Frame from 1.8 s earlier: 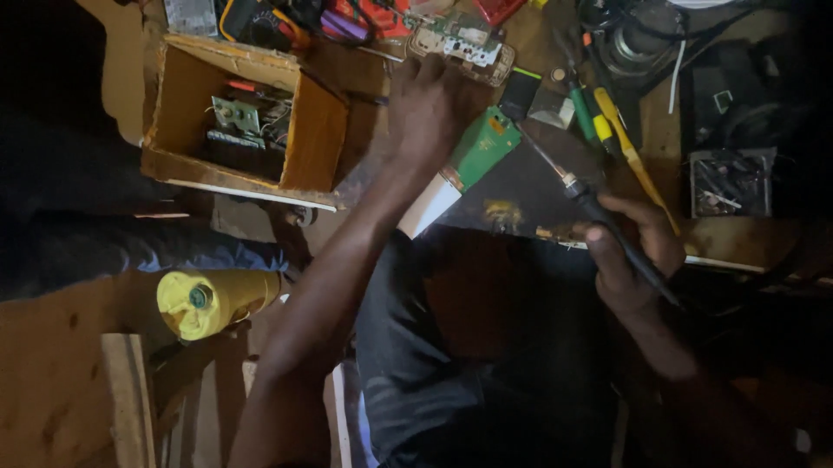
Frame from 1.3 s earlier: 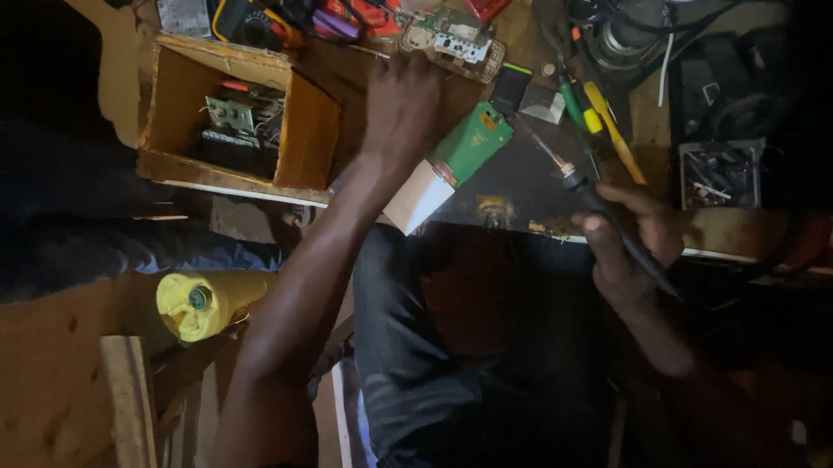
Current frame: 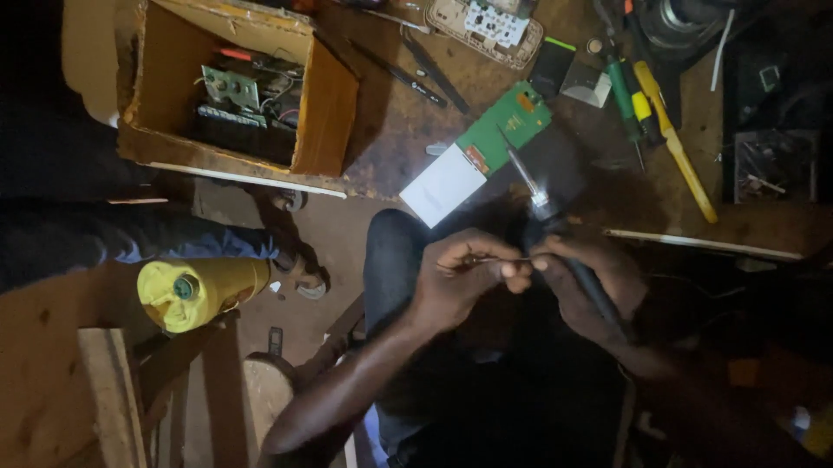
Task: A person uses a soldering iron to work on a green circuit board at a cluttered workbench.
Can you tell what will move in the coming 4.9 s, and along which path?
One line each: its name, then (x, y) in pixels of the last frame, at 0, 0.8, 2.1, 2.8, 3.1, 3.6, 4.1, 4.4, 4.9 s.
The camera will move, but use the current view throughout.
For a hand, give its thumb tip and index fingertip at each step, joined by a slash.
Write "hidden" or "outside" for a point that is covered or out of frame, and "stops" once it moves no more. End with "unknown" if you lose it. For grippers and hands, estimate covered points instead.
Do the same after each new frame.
black-handled soldering iron: (564, 241) (562, 218) (558, 220) stops
short piece of solder wire: (508, 260) (433, 146) (440, 145) stops
left hand: (511, 269)/(516, 252) (458, 145)/(459, 138) (457, 150)/(461, 139) (456, 151)/(460, 141) (455, 148)/(462, 139) (456, 150)/(460, 140) (454, 152)/(459, 140) (455, 152)/(461, 139) (459, 147)/(462, 136)
right hand: (537, 257)/(542, 233) (562, 234)/(569, 207) (554, 233)/(560, 212) stops

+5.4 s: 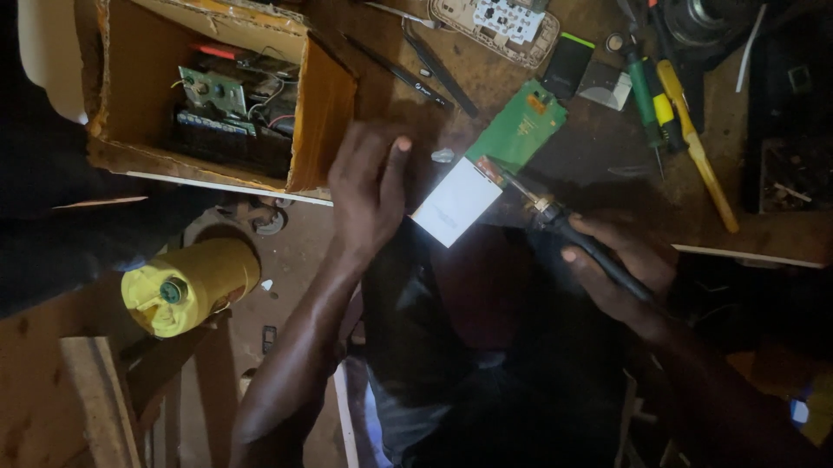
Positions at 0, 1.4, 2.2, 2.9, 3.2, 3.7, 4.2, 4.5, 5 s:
left hand: (397, 137)/(412, 136) (487, 214)/(457, 157) (484, 214)/(460, 157) (482, 215)/(462, 156) (482, 214)/(464, 154) stops
right hand: (576, 251)/(576, 218) (573, 254)/(574, 224) (574, 257)/(574, 227) (571, 258)/(573, 229) (573, 259)/(575, 230) (575, 259)/(575, 229) (573, 262)/(573, 237) stops

